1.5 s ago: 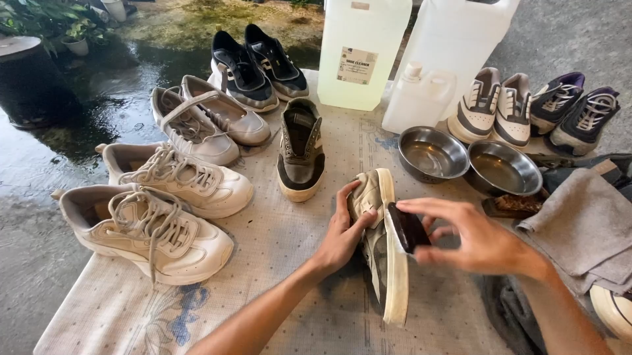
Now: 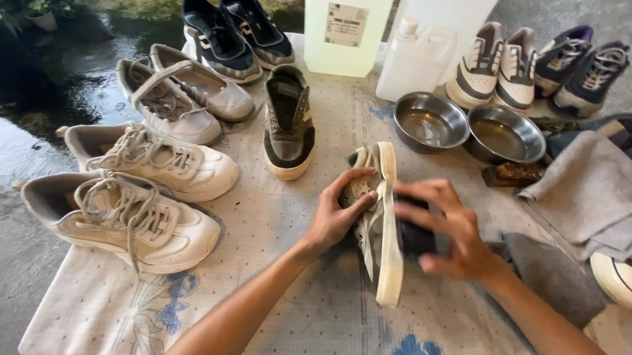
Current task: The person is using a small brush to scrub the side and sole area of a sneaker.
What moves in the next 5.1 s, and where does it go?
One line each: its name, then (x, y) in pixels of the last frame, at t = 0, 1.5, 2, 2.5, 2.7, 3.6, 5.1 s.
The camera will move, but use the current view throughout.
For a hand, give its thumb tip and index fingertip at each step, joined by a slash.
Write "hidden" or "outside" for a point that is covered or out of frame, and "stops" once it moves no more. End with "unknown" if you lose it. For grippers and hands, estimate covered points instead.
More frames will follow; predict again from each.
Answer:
small black scrub brush: (414, 225) (412, 192) (412, 189) (419, 194) (415, 192) (411, 195) (410, 241)
left hand: (380, 196)/(377, 170) (384, 199)/(381, 172) (387, 200)/(384, 173) (387, 202)/(386, 175) (387, 202)/(387, 175) (384, 203)/(384, 179) (383, 205)/(387, 181)
right hand: (420, 269)/(394, 210) (404, 202)/(408, 174) (400, 198)/(408, 170) (399, 203)/(405, 175) (398, 212)/(401, 179) (399, 216)/(399, 180) (399, 274)/(394, 228)

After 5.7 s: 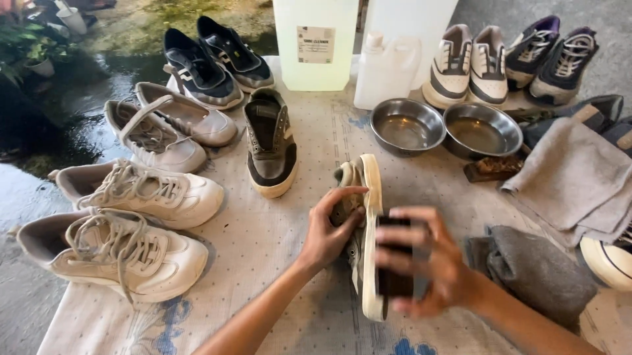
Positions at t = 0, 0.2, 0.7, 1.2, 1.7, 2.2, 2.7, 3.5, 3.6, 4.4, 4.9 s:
olive sneaker with cream sole: (364, 235) (369, 234) (368, 233) (372, 233) (379, 235) (382, 236) (383, 238) stops
small black scrub brush: (394, 256) (396, 224) (393, 245) (396, 259) (408, 247) (408, 232) (411, 215) (409, 202) (406, 196) stops
left hand: (363, 214)/(366, 192) (362, 215)/(368, 191) (365, 211)/(371, 190) (373, 211)/(382, 191) (374, 211)/(384, 191) (376, 211)/(383, 190) (376, 211)/(384, 192) (378, 210)/(385, 190) (379, 210)/(385, 190) (379, 213)/(384, 177) (378, 212)/(383, 178)
right hand: (392, 303)/(380, 256) (390, 258)/(380, 216) (388, 276)/(374, 236) (405, 301)/(374, 264) (419, 284)/(386, 247) (411, 267)/(388, 228) (407, 246)/(391, 209) (400, 228)/(393, 199) (395, 217)/(391, 188) (392, 210)/(401, 180) (392, 215)/(397, 189)

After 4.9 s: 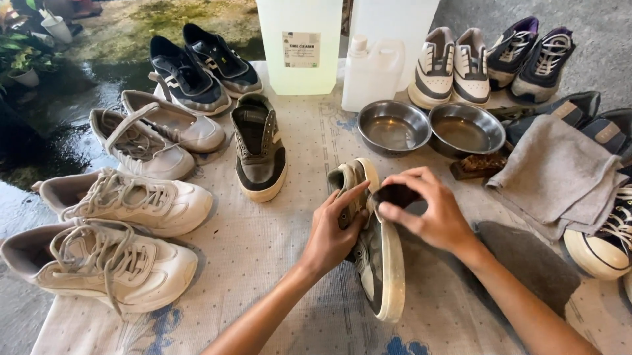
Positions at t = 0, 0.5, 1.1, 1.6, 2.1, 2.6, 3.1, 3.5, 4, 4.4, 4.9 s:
olive sneaker with cream sole: (375, 240) (365, 241) (362, 240) (366, 236) stops
small black scrub brush: (397, 197) (396, 220) (393, 236) (388, 287) (393, 257) (400, 280) (398, 312) (406, 261) (396, 324) (397, 290) (389, 292)
right hand: (380, 215)/(384, 189) (393, 245)/(379, 210) (389, 273)/(379, 229) (389, 334)/(366, 289) (384, 299)/(376, 249) (396, 327)/(377, 274) outside/(377, 319) (399, 312)/(390, 256) (376, 330)/(365, 337) (383, 338)/(378, 289) (374, 324)/(367, 315)

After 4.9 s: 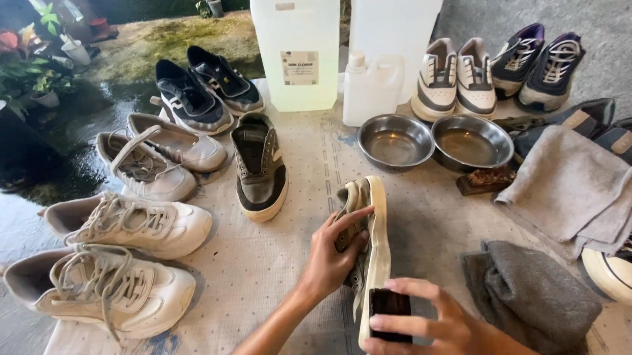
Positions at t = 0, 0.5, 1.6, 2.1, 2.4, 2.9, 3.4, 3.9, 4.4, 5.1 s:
small black scrub brush: (390, 320) (403, 268) (401, 277) (403, 286) (402, 275) (400, 317) (403, 294) (404, 251) (400, 232) (400, 238)
right hand: outside/(367, 346) (397, 308)/(391, 255) (390, 318)/(391, 273) (396, 333)/(391, 278) (390, 315)/(390, 266) outside/(384, 318) (409, 351)/(382, 289) (399, 282)/(392, 233) (393, 258)/(389, 217) (393, 269)/(387, 225)

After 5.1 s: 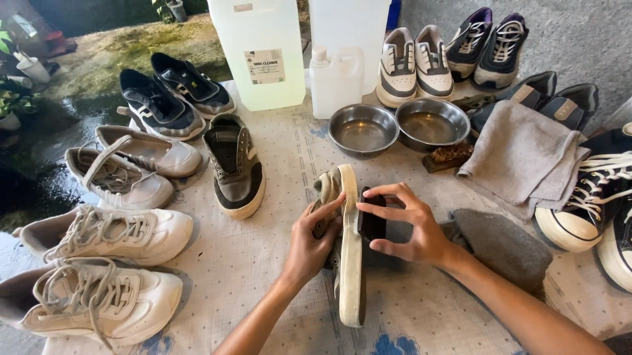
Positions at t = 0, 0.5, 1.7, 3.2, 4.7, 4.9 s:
small black scrub brush: (371, 218) (372, 215) (378, 206) (397, 204) (370, 241) (369, 227)
right hand: (368, 247)/(359, 207) (365, 240)/(361, 205) (365, 228)/(366, 196) (403, 234)/(387, 195) (375, 285)/(359, 239) (367, 261)/(360, 223)

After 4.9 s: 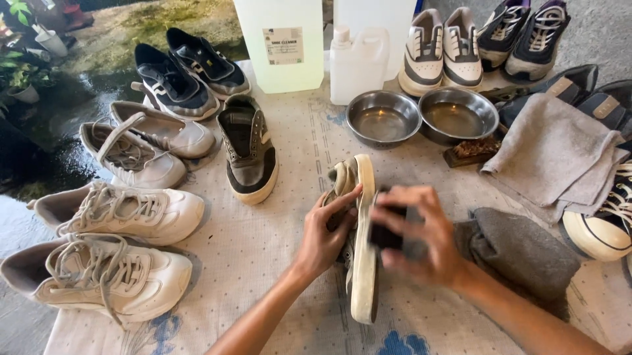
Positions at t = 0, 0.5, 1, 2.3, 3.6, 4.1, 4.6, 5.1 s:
olive sneaker with cream sole: (357, 237) (356, 236) (359, 237) (368, 230) stops
small black scrub brush: (387, 222) (384, 260) (384, 269) (388, 284) (397, 297) (394, 312) (386, 313) (390, 316)
left hand: (354, 214)/(359, 185) (352, 215)/(358, 185) (355, 213)/(361, 185) (367, 212)/(374, 187) (364, 211)/(370, 185) (364, 213)/(370, 185) (356, 222)/(373, 185) (357, 220)/(376, 187)
right hand: (382, 257)/(378, 217) (378, 305)/(373, 256) (383, 324)/(369, 270) (390, 334)/(370, 283) (388, 345)/(382, 306) (389, 350)/(376, 332) outside/(367, 322) (382, 354)/(375, 320)

